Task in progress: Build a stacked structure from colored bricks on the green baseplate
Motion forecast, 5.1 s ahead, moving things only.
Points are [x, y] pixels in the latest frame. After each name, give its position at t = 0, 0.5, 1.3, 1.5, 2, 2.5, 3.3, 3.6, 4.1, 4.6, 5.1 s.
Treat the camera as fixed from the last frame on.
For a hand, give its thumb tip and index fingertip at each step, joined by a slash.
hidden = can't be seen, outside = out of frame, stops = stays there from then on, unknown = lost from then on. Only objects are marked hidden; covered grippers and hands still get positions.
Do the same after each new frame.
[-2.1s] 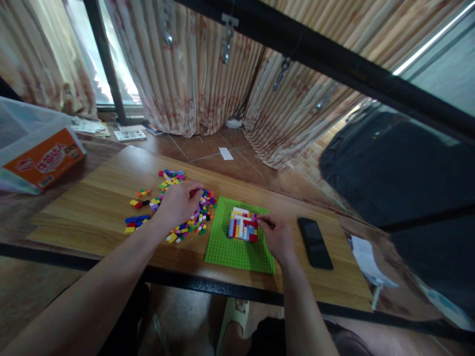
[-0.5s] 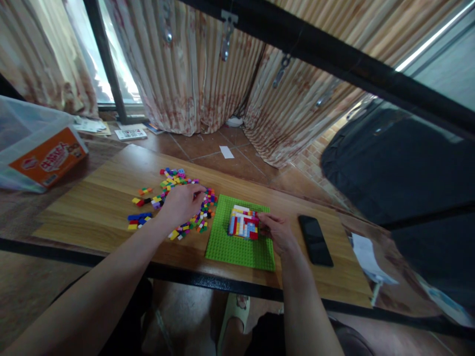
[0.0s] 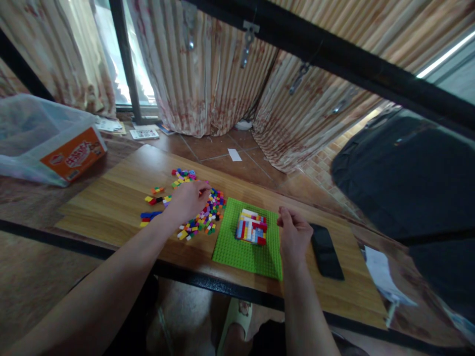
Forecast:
blue brick: hidden hidden hidden hidden hidden [166, 203] [236, 212] [242, 219] [277, 210] [261, 215] [260, 215]
right hand: [284, 207]/[279, 213] [211, 237]/[206, 232] [217, 223]/[213, 214] [211, 223]/[206, 216] [209, 223]/[202, 220] [210, 221]/[202, 218] [236, 220]/[233, 209] [242, 227]/[240, 216] [279, 213]/[277, 208] [267, 217]/[260, 214] [264, 216]/[260, 214]

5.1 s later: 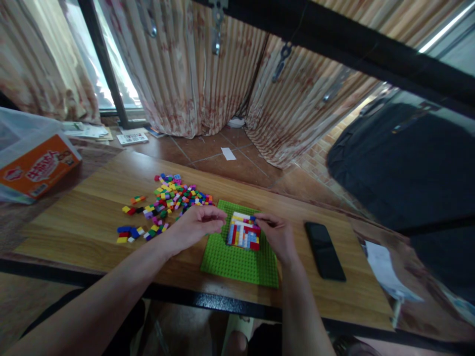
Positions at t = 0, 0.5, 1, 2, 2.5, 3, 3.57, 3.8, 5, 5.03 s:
left hand: [225, 224]/[228, 222] [226, 227]/[228, 223] [224, 227]/[227, 223] [225, 228]/[227, 226] [225, 229]/[227, 227] [224, 229]/[227, 229] [223, 227]/[226, 226] [219, 219]/[221, 218] [134, 180]/[138, 175] [134, 180]/[139, 176]
right hand: [256, 220]/[253, 217] [255, 220]/[254, 216] [257, 215]/[252, 216] [253, 215]/[250, 217] [257, 215]/[253, 217] [255, 216]/[253, 217] [256, 216]/[252, 218] [280, 208]/[271, 209] [136, 240]/[129, 230] [136, 239]/[130, 230]

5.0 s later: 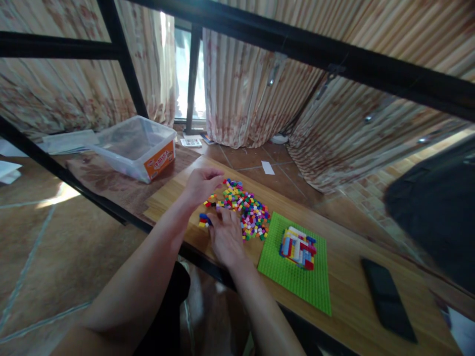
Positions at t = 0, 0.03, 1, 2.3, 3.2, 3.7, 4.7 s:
blue brick: [209, 221] [208, 220] [280, 213] [318, 241] [314, 237] stops
left hand: [225, 179]/[226, 176] [225, 179]/[226, 177] [280, 219]/[275, 223] [256, 219]/[249, 221] [256, 218]/[251, 219] [255, 217]/[249, 218] [209, 204]/[209, 204]
right hand: [212, 225]/[207, 216] [212, 225]/[207, 217] [282, 218]/[279, 208] [322, 243]/[316, 242] [314, 240]/[315, 235] [310, 240]/[313, 237] [336, 233]/[334, 233]

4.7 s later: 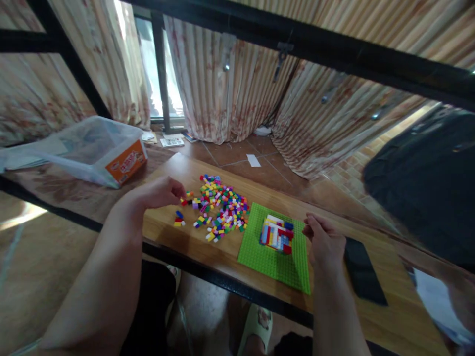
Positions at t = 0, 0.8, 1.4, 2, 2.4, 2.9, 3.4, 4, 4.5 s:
blue brick: [179, 215] [198, 205] [253, 216] [278, 225] [295, 228] [292, 228] [290, 228] [297, 226] [288, 226]
left hand: [182, 204]/[184, 204] [199, 210]/[196, 214] [250, 219]/[250, 221] [267, 227]/[270, 228] [262, 225]/[264, 227] [260, 227]/[262, 229] [259, 228]/[261, 230] stops
right hand: [308, 216]/[307, 217] [306, 216]/[304, 215] [285, 218]/[281, 215] [285, 228]/[280, 224] [298, 230]/[295, 228] [294, 230]/[290, 228] [293, 230]/[290, 228] [296, 223]/[292, 225] [289, 223]/[286, 222]

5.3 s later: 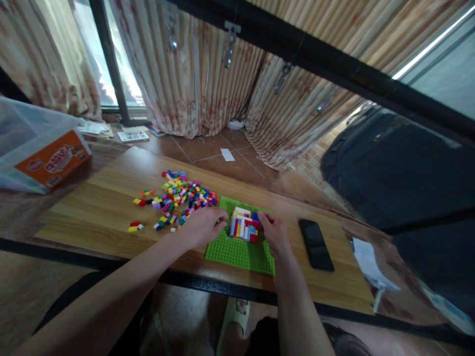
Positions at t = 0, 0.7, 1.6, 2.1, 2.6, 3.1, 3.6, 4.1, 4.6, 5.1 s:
small pink brick: hidden hidden hidden hidden [184, 191] [224, 217] [260, 207] [253, 211] [252, 210] [248, 214]
left hand: [224, 222]/[225, 225] [162, 204]/[163, 208] [164, 208]/[166, 210] [167, 210]/[168, 212] [184, 199]/[186, 198] [230, 214]/[231, 207] [231, 208]/[230, 209] [228, 209]/[228, 209] stops
right hand: [257, 212]/[254, 215] [254, 215]/[255, 216] [260, 208]/[254, 217] [260, 208]/[254, 216] [264, 206]/[259, 208] [221, 226]/[222, 212] [256, 211]/[258, 205] [249, 214]/[250, 210] [249, 213]/[250, 209] [248, 217]/[248, 213]

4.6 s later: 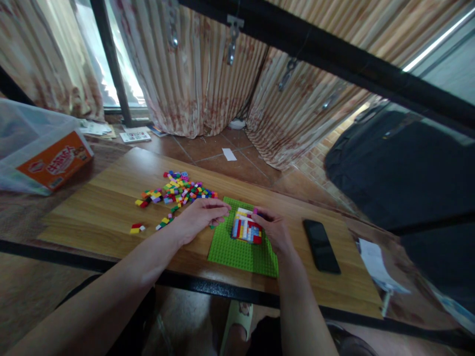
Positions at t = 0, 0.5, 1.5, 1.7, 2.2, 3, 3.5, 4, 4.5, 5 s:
left hand: [231, 211]/[232, 211] [230, 212]/[231, 212] [230, 213]/[231, 214] [230, 214]/[232, 215] [230, 214]/[231, 215] [230, 214]/[230, 216] [220, 202]/[221, 204] [206, 192]/[208, 195] [196, 189]/[198, 190] [155, 174]/[157, 169]
right hand: [252, 214]/[253, 210] [251, 218]/[251, 213] [253, 212]/[251, 213] [252, 213]/[250, 213] [254, 213]/[250, 213] [262, 209]/[258, 208] [248, 230]/[250, 210] [257, 221]/[257, 207] [258, 221]/[254, 207] [259, 214]/[254, 205]

